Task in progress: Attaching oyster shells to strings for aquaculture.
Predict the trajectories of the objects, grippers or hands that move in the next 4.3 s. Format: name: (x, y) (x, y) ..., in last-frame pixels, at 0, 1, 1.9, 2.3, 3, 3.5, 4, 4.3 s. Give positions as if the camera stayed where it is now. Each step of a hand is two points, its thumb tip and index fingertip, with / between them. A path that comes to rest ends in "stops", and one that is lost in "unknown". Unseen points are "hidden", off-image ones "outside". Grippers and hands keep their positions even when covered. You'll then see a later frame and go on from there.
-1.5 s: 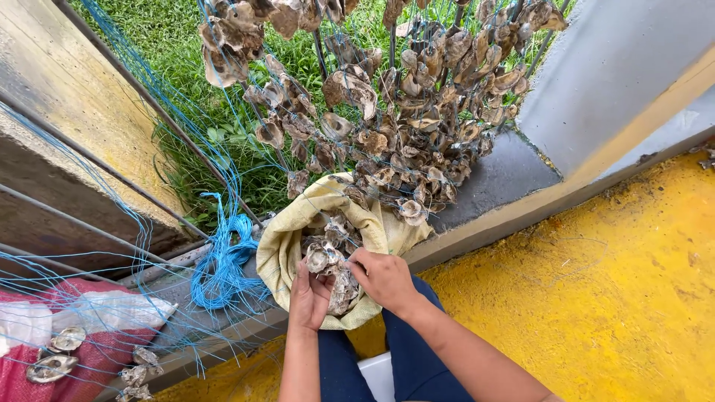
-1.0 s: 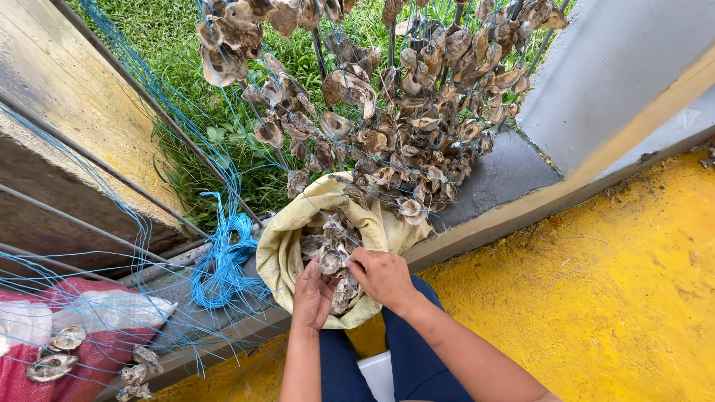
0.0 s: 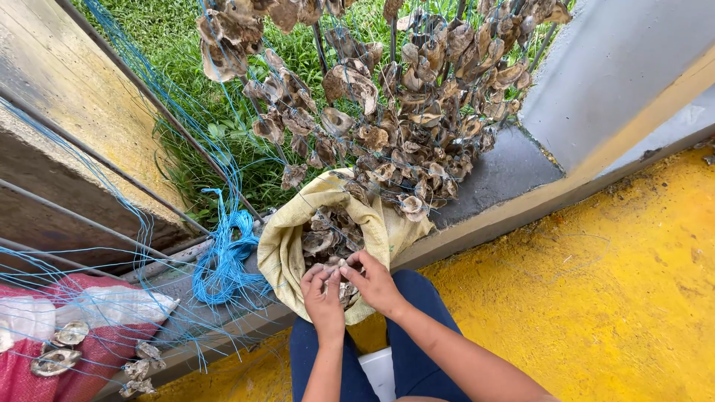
whitish oyster shell: (333, 268) (337, 279) (336, 284) (337, 277) (333, 277) (337, 274) (332, 275) (328, 276)
blue string strung with shells: (294, 176) (291, 174) (293, 187) (289, 187) (291, 192) (290, 192) (289, 188) (286, 186)
left hand: (335, 273)/(334, 270) (336, 291)/(339, 285) (335, 285)/(341, 281) (336, 273)/(337, 266) (332, 272)/(333, 267) (337, 274)/(336, 267) (326, 265)/(320, 256) (318, 257)/(307, 247)
right hand: (343, 271)/(347, 267) (348, 277)/(350, 278) (345, 289)/(340, 283) (343, 281)/(344, 276) (341, 272)/(342, 265) (345, 263)/(342, 261) (347, 276)/(341, 273) (346, 290)/(340, 282)

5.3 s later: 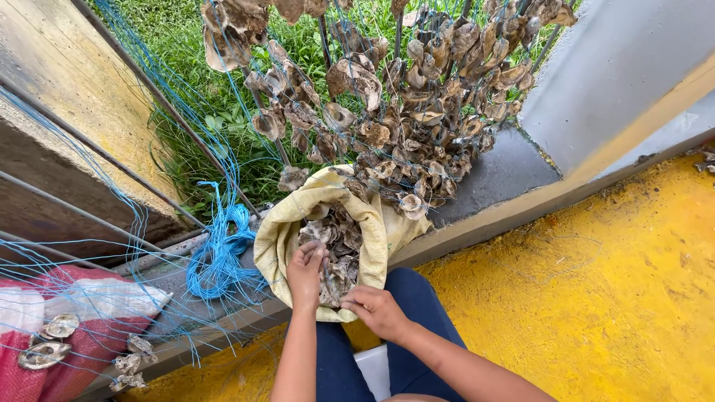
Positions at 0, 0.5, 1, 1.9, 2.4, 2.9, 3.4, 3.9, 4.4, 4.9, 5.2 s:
whitish oyster shell: (331, 274) (333, 276) (333, 274) (336, 266) (338, 266) (345, 279) (347, 279) (343, 283) (329, 271) stops
blue string strung with shells: (293, 179) (296, 175) (298, 184) (300, 194) (300, 191) (306, 197) (312, 194) (314, 196) (290, 178) stops
left hand: (320, 251)/(320, 246) (328, 277)/(327, 269) (327, 271)/(327, 265) (332, 260)/(333, 259) (333, 262)/(333, 261) (341, 275)/(338, 269) (338, 286)/(337, 271) (341, 285)/(335, 275) (323, 252)/(328, 256) (313, 238)/(315, 241) (314, 240)/(316, 242)
right hand: (346, 307)/(343, 303) (338, 265)/(331, 265) (340, 273)/(339, 269) (344, 258)/(342, 251) (342, 266)/(345, 269) (350, 285)/(360, 296) (355, 294)/(363, 303) (353, 299)/(357, 309) (345, 299)/(354, 312) (351, 296)/(364, 304) (353, 297)/(368, 304)

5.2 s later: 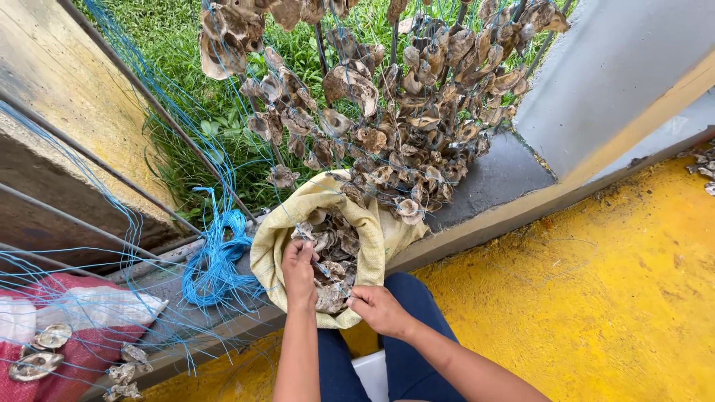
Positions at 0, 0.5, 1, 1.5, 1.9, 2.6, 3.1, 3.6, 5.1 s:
whitish oyster shell: (325, 269) (319, 271) (351, 262) (380, 254) (435, 187) (472, 121) hidden hidden hidden
blue string strung with shells: (281, 176) (279, 179) (310, 181) (339, 168) (384, 122) (398, 85) (380, 97) hidden hidden
bare blue string: hidden hidden hidden hidden (197, 100) (201, 147) (259, 166) (298, 214) (361, 223)
left hand: (309, 243)/(311, 245) (303, 247)/(305, 249) (361, 284)/(362, 284) (369, 282)/(372, 279) (297, 202)/(286, 185) (213, 186)/(220, 184) (278, 200)/(282, 196) (354, 281)/(358, 273) (324, 295)/(332, 289)
right hand: (349, 300)/(364, 307) (352, 302)/(363, 305) (356, 255)/(361, 259) (398, 255)/(396, 255) (450, 191)/(453, 186) (478, 125)/(486, 124) (411, 146)/(420, 134) (366, 246)/(367, 254) (422, 217)/(415, 224)

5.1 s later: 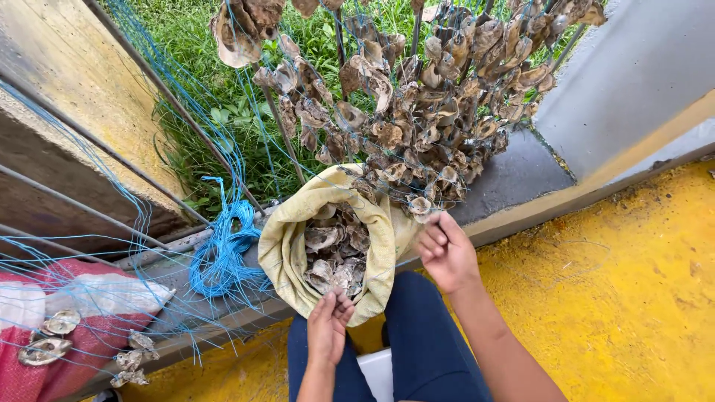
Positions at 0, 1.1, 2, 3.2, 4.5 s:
bare blue string: (374, 223) (389, 241) (420, 238) (416, 242) (418, 244)
left hand: (333, 295)/(341, 289) (337, 256)/(339, 242) (304, 251)/(295, 244) (354, 273)/(344, 252) (345, 272)/(342, 256)
right hand: (438, 220)/(431, 227) (383, 298)/(379, 296) stops

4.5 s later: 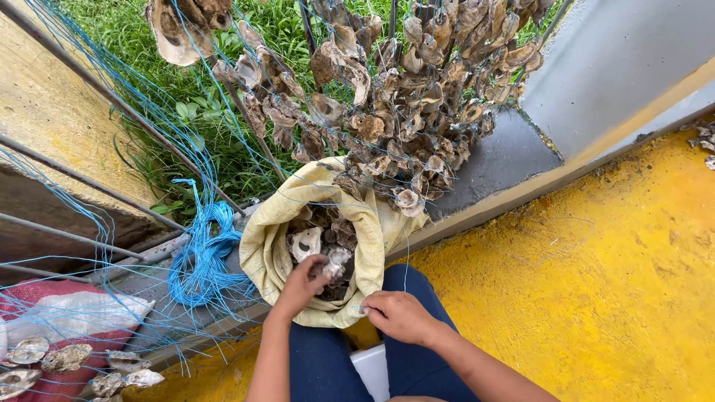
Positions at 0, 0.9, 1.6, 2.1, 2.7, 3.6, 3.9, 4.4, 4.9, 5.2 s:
pale yellow woven sack: (318, 241) (318, 241) (318, 241) (319, 237) (317, 236) (320, 234) (314, 227) (300, 230) (303, 226) (308, 230)
bare blue string: (407, 246) (407, 244) (402, 229) (419, 201) (425, 199) stops
left hand: (330, 279)/(327, 260) (326, 264)/(322, 261) (343, 262)/(340, 257) (299, 232)/(298, 231) (353, 221)/(343, 219) (361, 206)/(361, 202) (324, 195)/(330, 191) (265, 188)/(280, 180) (274, 182)/(287, 176) (324, 192)/(335, 186)
right hand: (368, 312)/(366, 310) (368, 313)/(366, 311) (360, 289)/(354, 277) (367, 255)/(379, 249) (367, 240)/(370, 230) (419, 218)/(422, 219) (405, 206)/(406, 208) (367, 176)/(374, 166) (376, 178)/(380, 171) (398, 184)/(402, 182)

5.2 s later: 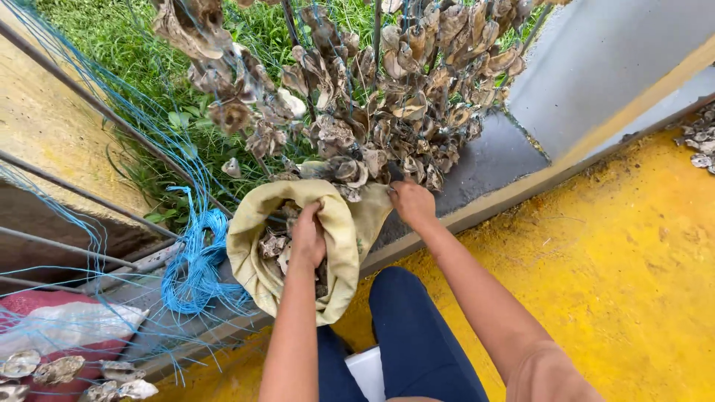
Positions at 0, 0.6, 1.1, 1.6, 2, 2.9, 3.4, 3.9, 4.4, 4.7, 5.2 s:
pale yellow woven sack: (302, 241) (313, 246) (313, 237) (312, 232) (315, 239) (312, 245) (318, 244) (320, 241) (323, 248) stops
bare blue string: (416, 206) (416, 206) (416, 206) (416, 206) (416, 206) (416, 206) (416, 206) (416, 206) (384, 196) (436, 198) (481, 209)
small cream oyster shell: hidden hidden hidden hidden hidden hidden hidden (320, 244) (331, 257) (337, 258) (348, 250)
left hand: (316, 203)/(327, 197) (310, 224)/(306, 218) (296, 202)/(297, 198) (328, 215)/(322, 198) (328, 225)/(329, 209) (315, 237)/(310, 223) (349, 256)/(349, 247) (316, 249)/(316, 253) (321, 253)/(322, 256) (326, 254)/(329, 255) (338, 241)/(338, 232)
right hand: (389, 193)/(393, 190) (382, 214)/(375, 184) (375, 191)/(369, 168) (380, 182)/(367, 162) (387, 205)/(378, 186) (369, 228)/(371, 197) (376, 262)/(378, 249) (387, 249)/(386, 238) (407, 214)/(397, 203) (483, 211)/(467, 188) (639, 224)/(610, 206)

